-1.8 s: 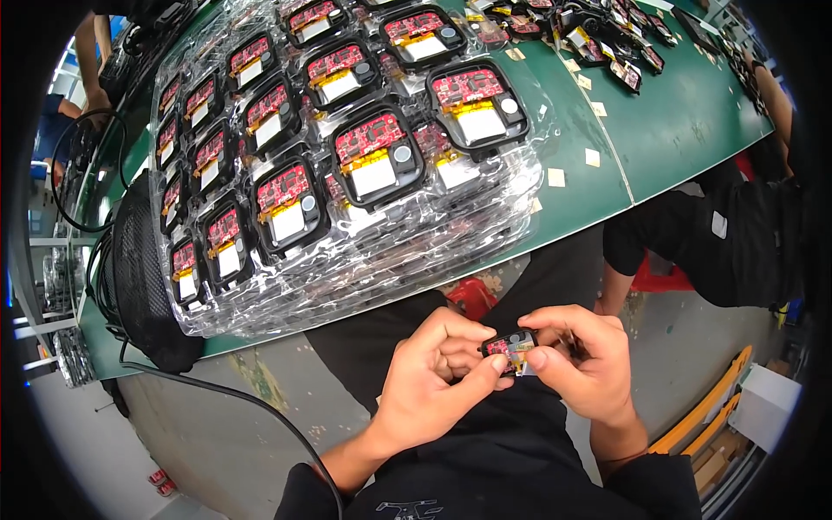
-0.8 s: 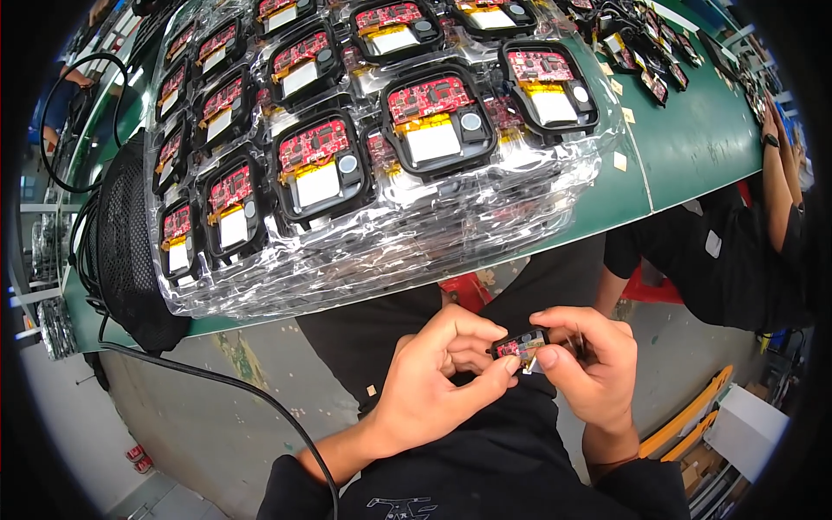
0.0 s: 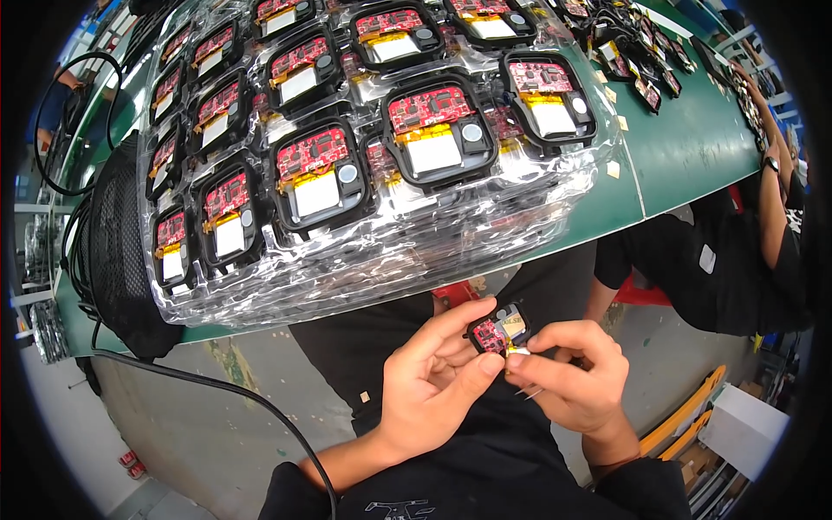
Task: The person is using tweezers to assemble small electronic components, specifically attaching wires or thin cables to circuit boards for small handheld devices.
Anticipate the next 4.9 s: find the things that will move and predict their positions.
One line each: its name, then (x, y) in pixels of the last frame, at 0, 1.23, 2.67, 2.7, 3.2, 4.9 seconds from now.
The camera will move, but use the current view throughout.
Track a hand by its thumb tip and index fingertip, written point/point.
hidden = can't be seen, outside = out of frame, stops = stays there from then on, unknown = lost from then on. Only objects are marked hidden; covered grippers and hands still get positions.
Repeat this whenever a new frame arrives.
metal tweezers: (546, 380) (528, 338) (534, 320) (538, 316) (517, 353) (516, 343)
black casing with red circuit board: (498, 331) (489, 358) (472, 336) (474, 336) (462, 339) (476, 334)
left hand: (494, 362)/(479, 296) (497, 374)/(500, 322) (475, 355)/(464, 309) (474, 355)/(463, 310) (470, 341)/(459, 317) (471, 348)/(468, 309)
right hand: (508, 375)/(507, 358) (566, 351)/(550, 332) (502, 347)/(510, 353) (504, 344)/(512, 350) (493, 353)/(508, 345) (499, 345)/(508, 335)

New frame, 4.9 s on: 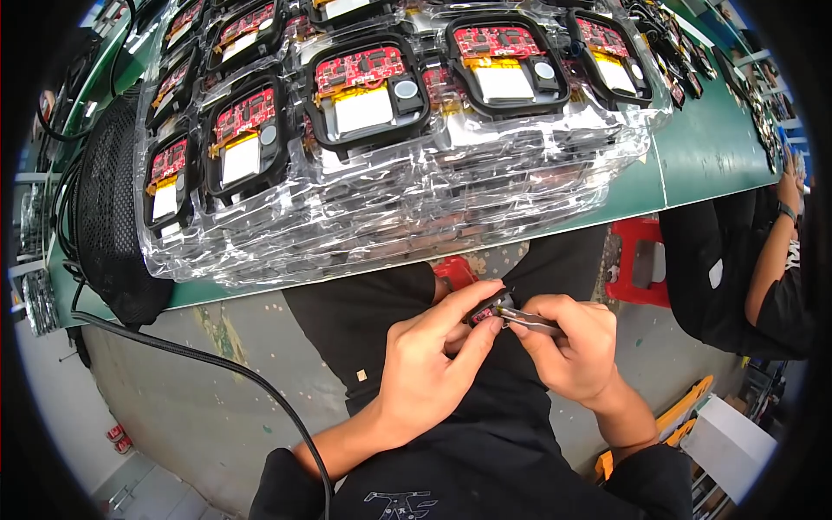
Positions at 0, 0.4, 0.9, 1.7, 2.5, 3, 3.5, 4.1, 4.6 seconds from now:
metal tweezers: (533, 322) (534, 318) (537, 305) (671, 175) (710, 226) (575, 328) (555, 317) (548, 304) (556, 303)
black casing with red circuit board: (491, 311) (495, 312) (511, 318) (633, 165) hidden hidden hidden hidden hidden
black casing with red circuit board: (675, 91) (675, 91) (675, 91) (675, 91) (681, 220) (534, 319) (508, 311) (498, 313) (497, 312)
left hand: (484, 325)/(484, 284) (495, 334)/(495, 280) (498, 341)/(511, 301) (530, 416)/(559, 347) (545, 393)/(568, 348) (530, 340)/(538, 286) (521, 323)/(515, 275) (512, 323)/(506, 282) (511, 319)/(504, 277)
right hand: (515, 324)/(526, 313) (513, 323)/(524, 313) (510, 327)/(517, 301) (642, 166)/(645, 167) (656, 252)/(685, 214) (529, 346)/(559, 303) (519, 347)/(533, 301) (512, 341)/(525, 305) (554, 313)/(553, 291)

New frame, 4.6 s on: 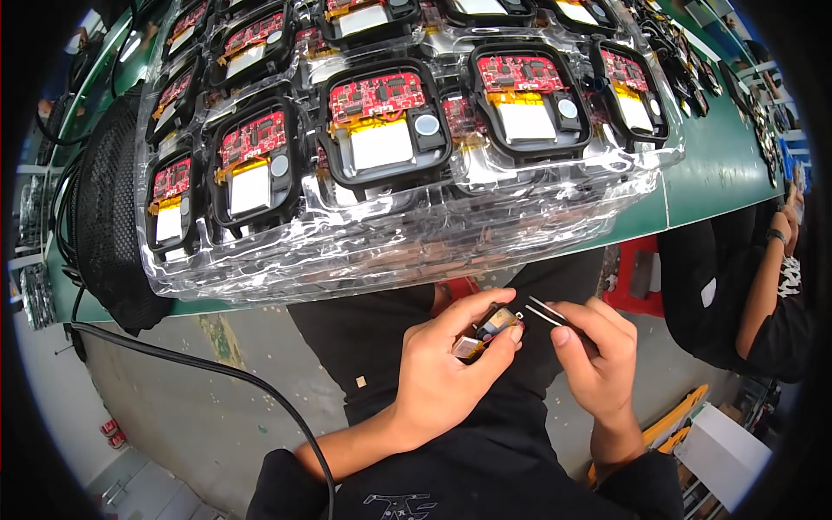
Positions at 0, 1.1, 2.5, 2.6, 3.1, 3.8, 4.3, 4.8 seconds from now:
metal tweezers: (556, 318) (536, 326) (514, 323) (515, 324) (515, 327) (504, 322) (498, 336) (545, 320)
black casing with red circuit board: (498, 326) (489, 324) (484, 321) (484, 322) (487, 327) (476, 315) (468, 329) (473, 325)
left hand: (511, 333)/(506, 291) (502, 336)/(492, 284) (486, 335)/(486, 284) (484, 336)/(487, 287) (482, 336)/(490, 292) (478, 325)/(475, 286) (481, 330)/(480, 301) (487, 331)/(482, 298)
right hand: (554, 328)/(554, 306) (541, 335)/(541, 314) (544, 342)/(538, 308) (548, 346)/(536, 309) (548, 347)/(536, 311) (532, 355)/(530, 322) (527, 366)/(528, 329) (552, 344)/(559, 309)

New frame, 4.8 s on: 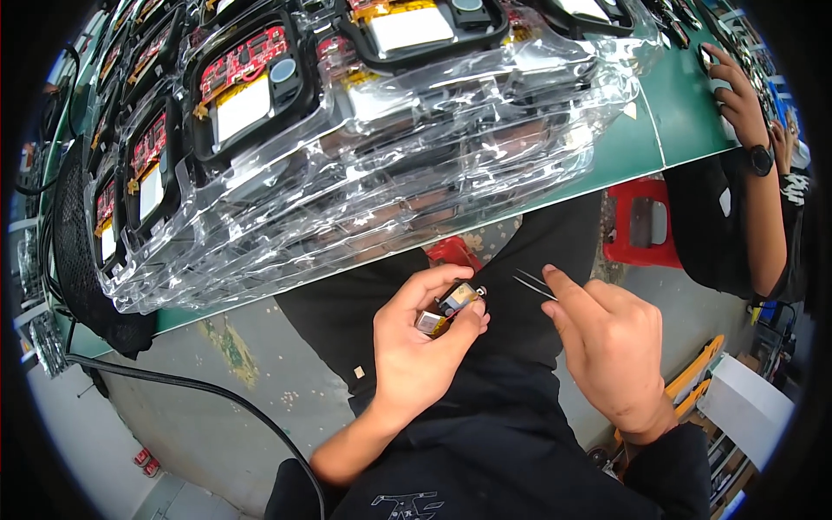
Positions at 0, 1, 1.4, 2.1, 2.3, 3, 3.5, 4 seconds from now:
metal tweezers: (538, 286) (521, 282) (527, 278) (546, 296) (532, 289) (537, 283) (517, 274) (507, 269)
black casing with red circuit board: (459, 300) (491, 297) (503, 298) (496, 292) (503, 279) (481, 274) (473, 278) (464, 275)
left hand: (477, 305)/(466, 270) (493, 325)/(482, 248) (490, 336)/(480, 267) (490, 325)/(489, 247) (497, 301)/(494, 237) (502, 305)/(478, 239) (482, 310)/(463, 243) (479, 307)/(456, 241)
right hand: (550, 313)/(553, 273) (505, 296)/(498, 290) (518, 297)/(501, 293) (533, 303)/(526, 269) (541, 295)/(529, 261) (539, 295)/(546, 275) (532, 285)/(540, 266) (519, 282)/(529, 264)

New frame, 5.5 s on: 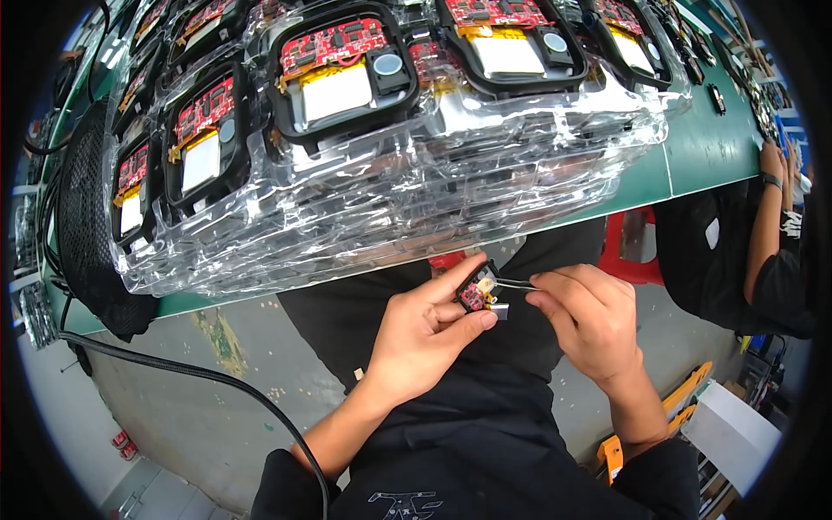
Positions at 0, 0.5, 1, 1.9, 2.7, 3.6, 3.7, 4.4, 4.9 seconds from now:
black casing with red circuit board: (477, 287) (478, 284) (477, 284) (478, 283) (478, 291) (456, 275) (455, 274) (464, 270) (471, 270)
left hand: (492, 315)/(477, 252) (493, 312)/(480, 250) (490, 312)/(477, 249) (493, 310)/(476, 247) (490, 317)/(481, 258) (467, 285)/(456, 249) (467, 285)/(458, 249) (458, 279)/(465, 245) (466, 285)/(470, 248)
right hand: (532, 296)/(542, 280) (537, 297)/(547, 282) (535, 296)/(544, 281) (531, 297)/(542, 281) (535, 298)/(544, 289) (489, 286)/(494, 278) (490, 284)/(495, 278) (496, 270)/(500, 257) (492, 275)/(498, 266)

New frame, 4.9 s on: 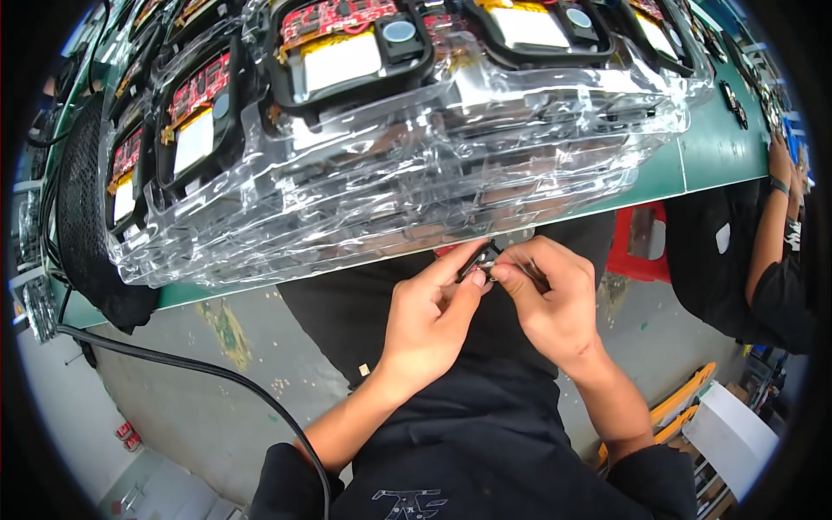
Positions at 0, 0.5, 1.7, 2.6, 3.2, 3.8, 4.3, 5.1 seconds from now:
metal tweezers: (536, 276) (524, 273) (677, 63) (548, 366) (529, 284) (515, 284) (511, 284) (501, 287)
black casing with red circuit board: (478, 263) (478, 275) (616, 88) hidden hidden hidden hidden hidden
black casing with red circuit board: hidden hidden (658, 41) (515, 307) (484, 284) (475, 298) (474, 299) (467, 301)
left hand: (473, 277)/(478, 239) (473, 288)/(476, 250) (514, 326)/(517, 305) (489, 311)/(512, 263) (498, 302)/(495, 244) (494, 318)/(493, 247) (493, 323)/(499, 257) (486, 323)/(502, 265)
right hand: (500, 268)/(507, 259) (496, 275)/(500, 258) (663, 58)/(674, 50) (505, 335)/(550, 324) (539, 304)/(532, 266) (545, 302)/(544, 283) (535, 299)/(537, 278) (533, 297)/(532, 283)

